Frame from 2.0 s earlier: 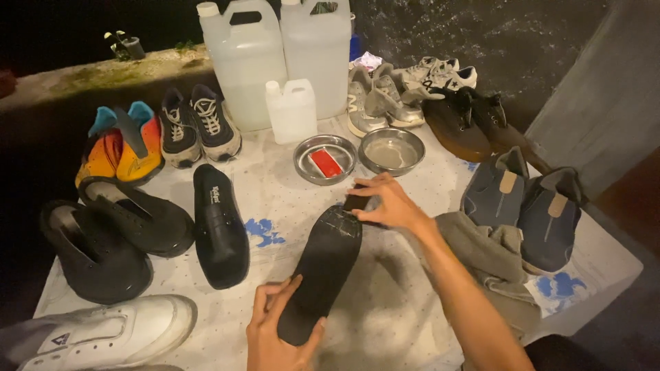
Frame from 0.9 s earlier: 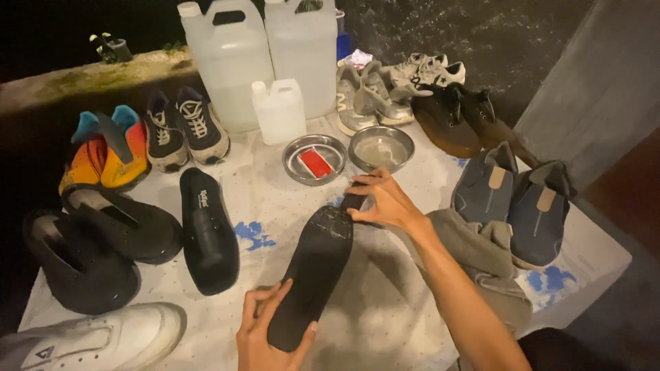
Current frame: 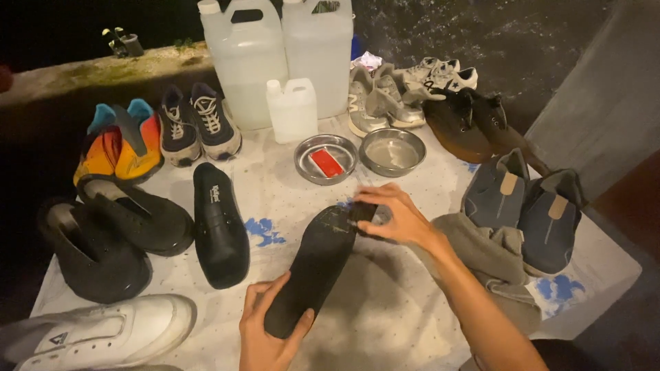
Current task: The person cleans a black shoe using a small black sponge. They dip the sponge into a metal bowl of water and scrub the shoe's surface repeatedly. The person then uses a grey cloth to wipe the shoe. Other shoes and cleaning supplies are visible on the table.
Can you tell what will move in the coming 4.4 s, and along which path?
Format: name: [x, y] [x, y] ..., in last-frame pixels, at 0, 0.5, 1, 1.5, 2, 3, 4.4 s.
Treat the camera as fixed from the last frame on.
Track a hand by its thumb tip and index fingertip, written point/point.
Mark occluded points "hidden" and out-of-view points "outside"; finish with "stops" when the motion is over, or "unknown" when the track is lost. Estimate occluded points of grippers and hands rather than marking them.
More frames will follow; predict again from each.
black leather shoe: [312, 270] [310, 270] [311, 271] [318, 271] [314, 271] [311, 270] [309, 291]
left hand: [311, 306]/[290, 273] [310, 307]/[289, 273] [311, 308]/[290, 275] [318, 314]/[296, 276] [312, 310]/[291, 273] [310, 308]/[290, 272] [292, 345]/[286, 310]
right hand: [357, 226]/[353, 201] [359, 240]/[350, 211] [356, 227]/[350, 201] [356, 228]/[353, 207] [365, 230]/[359, 207] [360, 226]/[350, 205] [376, 216]/[349, 198]

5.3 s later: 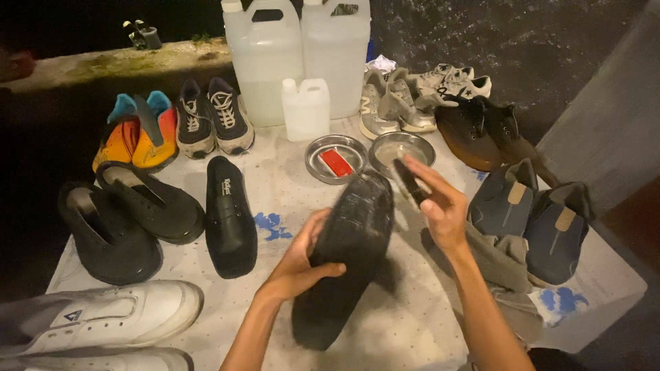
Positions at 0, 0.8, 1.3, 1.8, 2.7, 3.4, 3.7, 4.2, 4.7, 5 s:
black leather shoe: [343, 260] [347, 249] [344, 248] [342, 250] [335, 251] [331, 276] [337, 265] [333, 267] stops
small black scrubbing sponge: [409, 182] [378, 165] [377, 157] [373, 161] [355, 214] [367, 231] [365, 228] [356, 225] [351, 226] [347, 232]
left hand: [347, 271]/[334, 210] [347, 272]/[340, 214] [345, 273]/[338, 215] [349, 273]/[334, 214] [334, 266]/[336, 204] [351, 253]/[349, 231] [341, 269]/[305, 236] [346, 291]/[315, 257] [349, 293]/[320, 261] [346, 294]/[321, 261]
right hand: [418, 202]/[408, 168] [360, 183]/[373, 139] [361, 166]/[379, 135] [352, 166]/[375, 140] [342, 236]/[346, 195] [360, 246]/[359, 213] [354, 241]/[357, 211] [341, 240]/[338, 212] [339, 241]/[340, 211] [333, 248]/[329, 223]

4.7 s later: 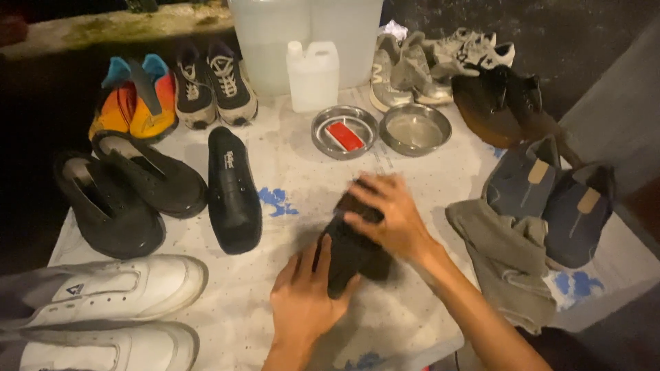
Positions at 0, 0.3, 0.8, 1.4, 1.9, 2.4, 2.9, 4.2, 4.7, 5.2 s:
small black scrubbing sponge: [361, 204] [357, 210] [360, 209] [371, 195] [373, 190] [373, 195] [373, 208] [370, 223] [377, 220] [384, 220]
right hand: [347, 219]/[350, 188] [341, 226]/[337, 200] [348, 218]/[346, 191] [358, 208]/[359, 182] [358, 200]/[362, 176] [356, 207]/[363, 179] [357, 221]/[359, 191] [353, 232]/[354, 204] [364, 232]/[366, 201] [373, 223]/[379, 199]

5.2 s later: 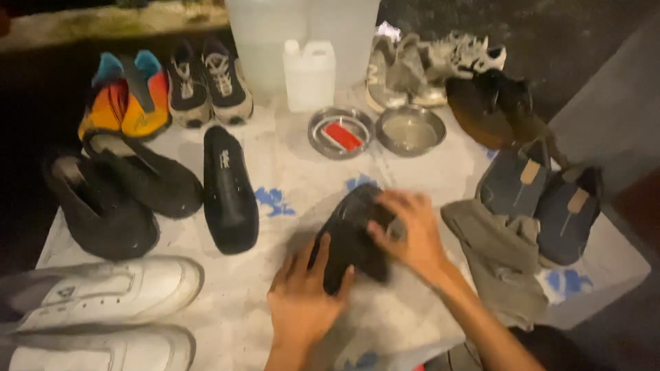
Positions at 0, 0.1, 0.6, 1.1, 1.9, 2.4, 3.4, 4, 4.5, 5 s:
small black scrubbing sponge: [382, 221] [378, 229] [376, 235] [383, 230] [385, 235] [392, 228] [396, 220] [397, 221] [397, 211] [393, 206]
right hand: [371, 224]/[377, 200] [366, 246]/[367, 213] [364, 250]/[363, 218] [372, 248]/[373, 214] [369, 253]/[371, 221] [376, 246]/[379, 213] [384, 228]/[391, 203] [383, 236]/[386, 208] [387, 225]/[387, 199] [388, 220]/[384, 193]

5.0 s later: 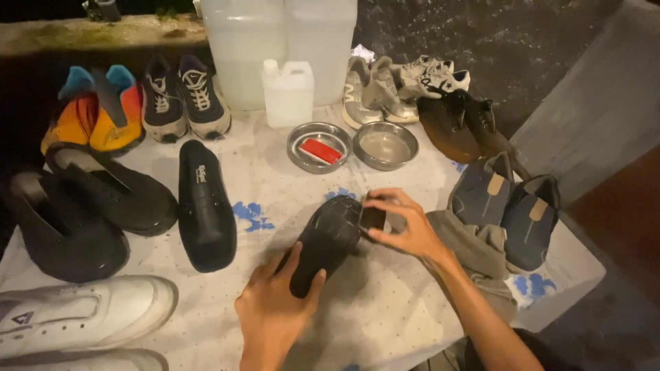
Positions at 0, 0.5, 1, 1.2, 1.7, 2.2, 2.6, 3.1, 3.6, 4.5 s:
small black scrubbing sponge: [372, 217] [360, 223] [355, 219] [354, 214] [342, 228] [350, 197] [345, 212] [329, 202] [333, 199] [336, 223]
left hand: [320, 272]/[300, 247] [322, 274]/[300, 246] [323, 273]/[301, 245] [324, 275]/[297, 231] [325, 276]/[300, 244] [324, 275]/[304, 253] [325, 278]/[296, 247] [324, 274]/[298, 252] stops
right hand: [367, 231]/[363, 206] [355, 238]/[350, 212] [342, 235]/[341, 206] [341, 230]/[342, 203] [328, 245]/[321, 216] [338, 205]/[345, 184] [327, 225]/[331, 198] [315, 213]/[317, 191] [321, 205]/[325, 187] [320, 238]/[316, 214]

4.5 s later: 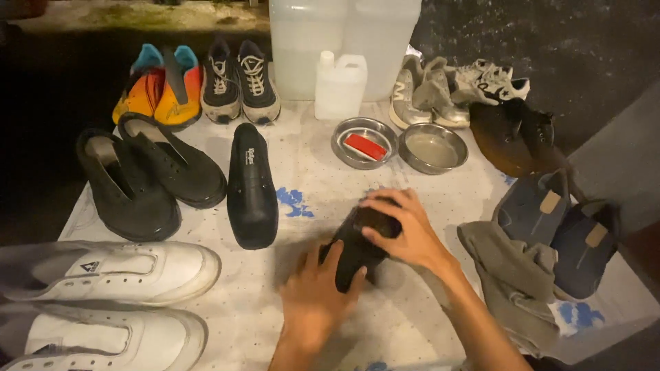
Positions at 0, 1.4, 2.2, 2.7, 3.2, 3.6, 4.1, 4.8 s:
small black scrubbing sponge: [379, 220] [386, 222] [390, 223] [387, 227] [393, 222] [382, 214] [386, 213] [404, 205]
right hand: [363, 232]/[360, 208] [369, 232]/[369, 205] [376, 232]/[376, 206] [373, 240]/[374, 208] [379, 234]/[378, 208] [366, 226]/[364, 200] [372, 218]/[366, 199] [387, 214]/[386, 190]

